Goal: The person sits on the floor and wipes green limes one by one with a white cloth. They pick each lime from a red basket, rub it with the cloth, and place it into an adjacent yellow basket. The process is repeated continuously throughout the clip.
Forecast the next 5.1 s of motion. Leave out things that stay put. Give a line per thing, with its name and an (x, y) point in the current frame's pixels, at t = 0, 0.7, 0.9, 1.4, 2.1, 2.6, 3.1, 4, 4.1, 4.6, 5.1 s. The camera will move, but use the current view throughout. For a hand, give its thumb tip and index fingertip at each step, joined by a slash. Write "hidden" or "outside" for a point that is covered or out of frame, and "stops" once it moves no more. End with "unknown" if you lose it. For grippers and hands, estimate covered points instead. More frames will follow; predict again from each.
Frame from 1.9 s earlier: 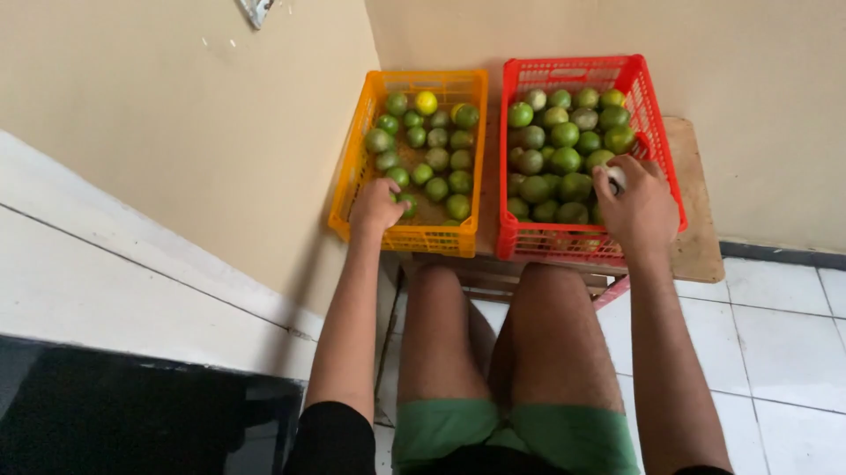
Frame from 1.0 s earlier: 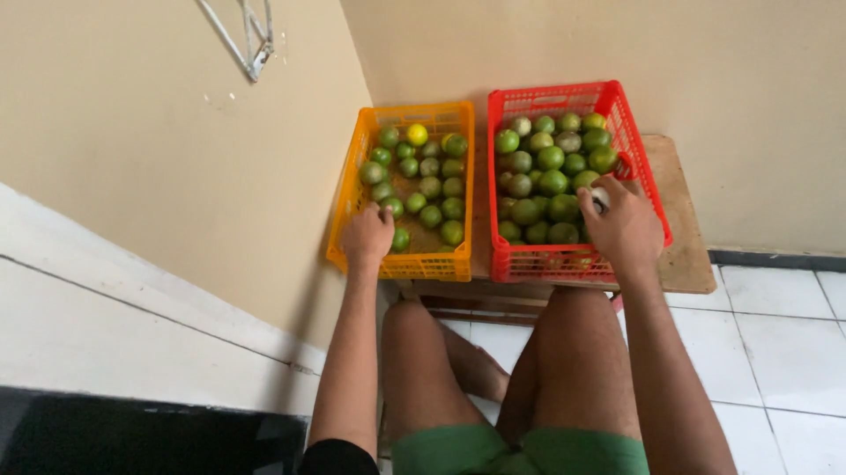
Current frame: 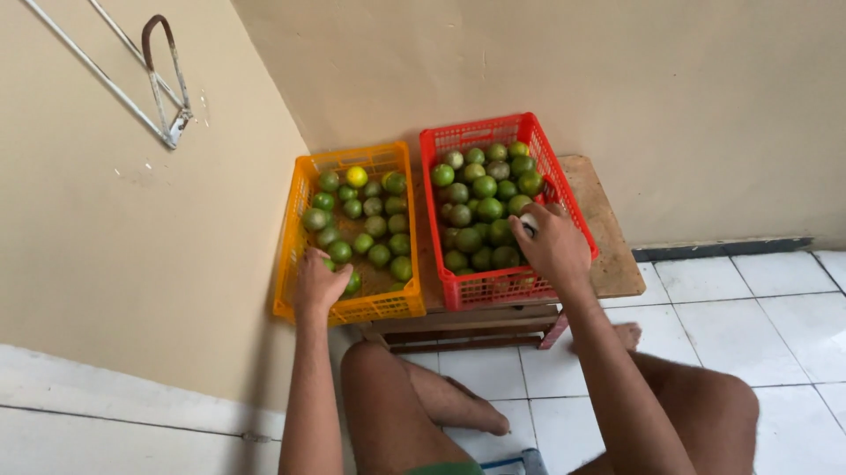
green lime: (325, 267) (324, 246) (344, 240) (523, 273) (510, 285) (501, 282) (496, 290) (501, 291) (505, 289) (508, 288) (509, 283)
white cloth with black print: (527, 223) (530, 217) (531, 219) (549, 257) (534, 270) (519, 275) (517, 285) (522, 277) (526, 281) (528, 278) (535, 267)
left hand: (350, 266)/(330, 261) (322, 234)/(314, 237) (345, 241)/(342, 228) (526, 293)/(526, 250) (512, 304)/(511, 262) (508, 299)/(506, 263) (502, 306)/(503, 265) (515, 304)/(502, 266) (516, 304)/(503, 267) (516, 303)/(507, 265) (519, 299)/(504, 259)
right hand: (510, 222)/(519, 217) (510, 218)/(520, 206) (512, 218)/(521, 206) (546, 252)/(524, 234) (534, 274)/(514, 252) (520, 296)/(501, 255) (504, 313)/(496, 269) (541, 279)/(509, 261) (539, 289)/(510, 261) (546, 286)/(513, 258) (541, 277)/(522, 240)

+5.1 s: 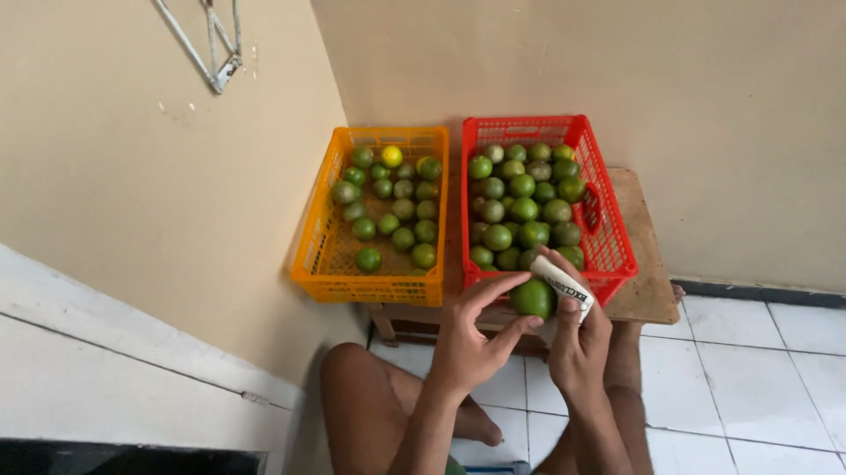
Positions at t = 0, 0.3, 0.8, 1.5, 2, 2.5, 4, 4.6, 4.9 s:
green lime: (533, 298) (530, 295) (530, 294) (528, 293) (529, 290) (533, 293) (539, 304) (534, 311) (552, 328)
white cloth with black print: (564, 286) (562, 287) (561, 285) (557, 287) (558, 287) (561, 290) (566, 301) (566, 310) (584, 314)
left hand: (542, 318)/(531, 273) (535, 313)/(528, 271) (539, 315)/(528, 270) (534, 312)/(529, 268) (533, 310)/(530, 266) (534, 310)/(533, 269) (538, 321)/(538, 276) (544, 328)/(541, 284) (556, 353)/(553, 299)
right hand: (570, 299)/(553, 254) (548, 300)/(567, 251) (556, 297)/(555, 258) (547, 304)/(544, 263) (544, 305)/(544, 264) (547, 304)/(544, 266) (572, 339)/(541, 284) (544, 338)/(540, 296) (602, 338)/(560, 297)

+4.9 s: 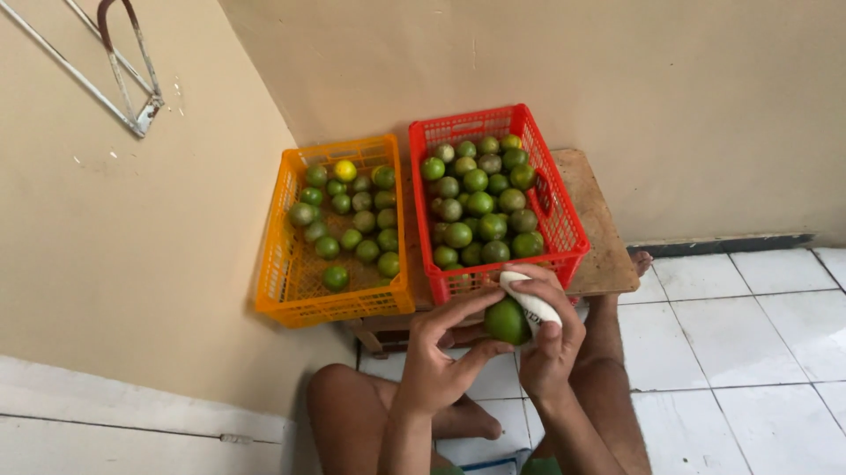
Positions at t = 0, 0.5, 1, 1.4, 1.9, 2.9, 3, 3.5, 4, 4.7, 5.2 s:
green lime: (506, 321) (498, 315) (499, 316) (498, 301) (496, 301) (495, 307) (492, 290) (491, 295) (489, 295) (500, 296) (494, 303)
white cloth with black print: (533, 302) (531, 309) (524, 303) (518, 286) (519, 287) (514, 283) (513, 271) (515, 276) (511, 283) (523, 280) (512, 288)
left hand: (514, 344)/(504, 292) (506, 333)/(499, 286) (508, 336)/(501, 287) (509, 320)/(497, 276) (509, 322)/(494, 277) (500, 324)/(497, 279) (502, 315)/(487, 270) (504, 321)/(486, 281) (496, 316)/(481, 283) (507, 317)/(488, 282) (499, 323)/(494, 276)
right hand: (550, 323)/(511, 289) (518, 349)/(507, 299) (532, 334)/(503, 287) (526, 296)/(499, 267) (527, 308)/(502, 267) (523, 307)/(504, 269) (533, 287)/(505, 261) (527, 297)/(504, 264) (502, 301)/(493, 271) (502, 286)/(504, 252) (507, 292)/(490, 263)

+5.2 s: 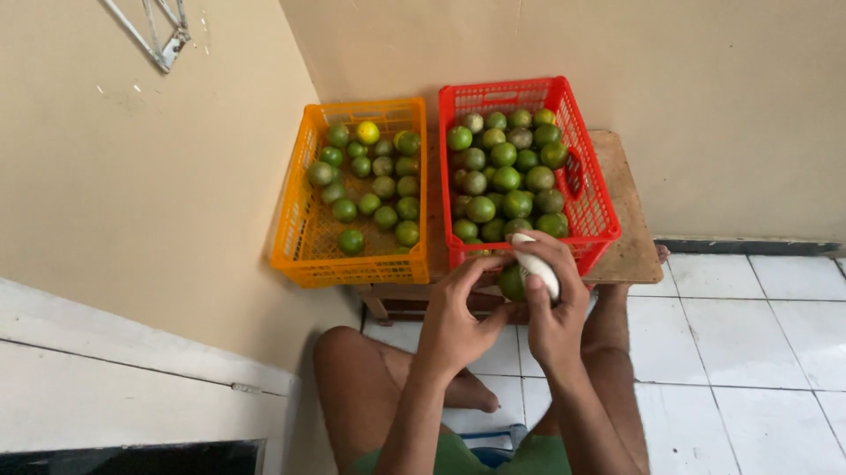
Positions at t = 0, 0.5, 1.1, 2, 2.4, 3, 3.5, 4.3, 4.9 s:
left hand: (516, 304)/(516, 255) (524, 303)/(504, 262) (526, 299)/(518, 250) (531, 299)/(517, 258) (523, 296)/(511, 258) (533, 294)/(519, 246) (528, 303)/(493, 246) (533, 308)/(510, 247) (526, 309)/(521, 262)
right hand: (533, 272)/(515, 241) (515, 296)/(509, 255) (546, 287)/(525, 245) (549, 290)/(525, 251) (508, 298)/(507, 261) (561, 261)/(520, 236) (548, 272)/(522, 240) (560, 269)/(520, 242) (563, 258)/(519, 233)

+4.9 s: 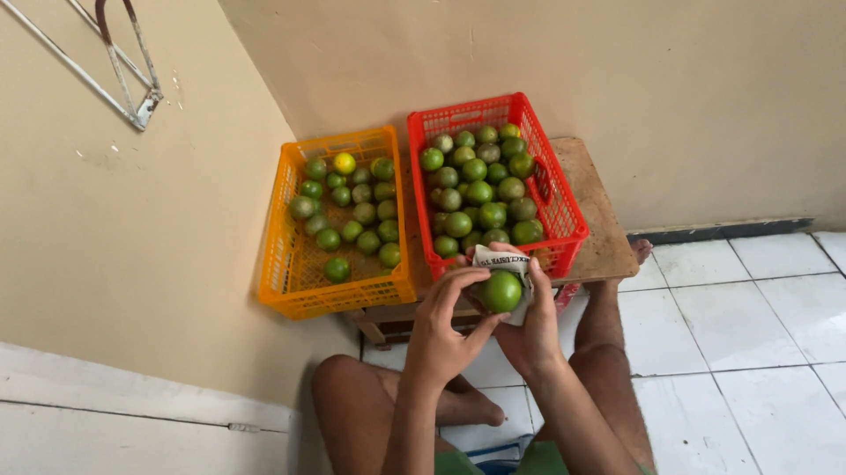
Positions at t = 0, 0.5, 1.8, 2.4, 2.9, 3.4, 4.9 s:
green lime: (500, 290) (490, 289) (480, 289) (489, 294) (494, 311) (493, 302) (470, 289)
white cloth with black print: (508, 272) (513, 277) (504, 285) (513, 275) (512, 286) (515, 281) (489, 273)
left hand: (504, 315)/(491, 270) (513, 312)/(488, 268) (507, 311)/(480, 264) (519, 314)/(488, 269) (513, 327)/(495, 281) (512, 323)/(493, 277) (487, 303)/(466, 265)
right hand: (534, 262)/(491, 242) (503, 300)/(494, 259) (484, 312)/(476, 275) (519, 286)/(491, 258) (514, 314)/(487, 276) (517, 315)/(489, 271) (488, 295)/(466, 266)

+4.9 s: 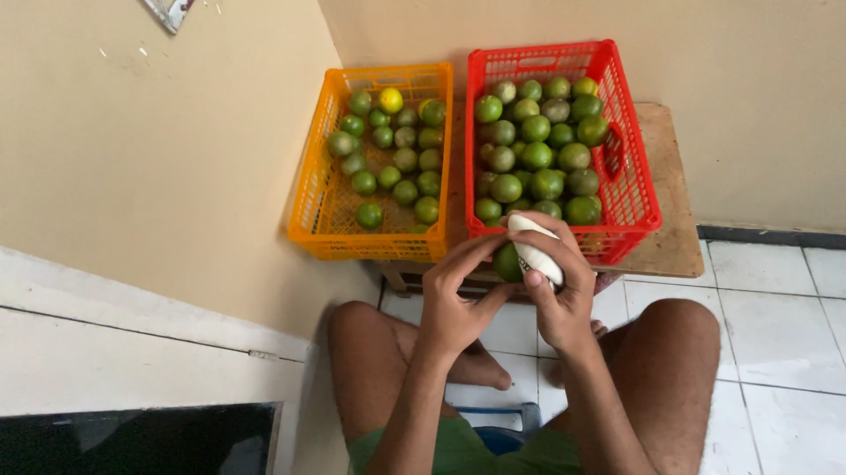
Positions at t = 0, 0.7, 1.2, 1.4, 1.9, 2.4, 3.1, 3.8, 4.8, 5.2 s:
green lime: (509, 261) (511, 261) (491, 260) (489, 254) (494, 253) (493, 266) (529, 260) (539, 264) (524, 256) (527, 257)
white cloth with black print: (535, 248) (542, 253) (515, 247) (513, 249) (521, 243) (523, 260) (560, 259) (570, 257) (554, 251) (556, 251)
left hand: (525, 278)/(510, 233) (524, 282)/(508, 236) (503, 281)/(494, 237) (507, 280)/(480, 240) (505, 275)/(481, 239) (510, 279)/(502, 243) (534, 277)/(536, 231) (545, 286)/(538, 242) (535, 276)/(519, 234) (543, 283)/(525, 236)
right hand: (530, 273)/(510, 234) (528, 289)/(524, 239) (506, 269)/(504, 230) (509, 281)/(503, 233) (535, 250)/(523, 209) (498, 294)/(492, 255) (546, 280)/(546, 231) (561, 275)/(553, 231) (566, 253)/(547, 215) (563, 258)/(545, 220)

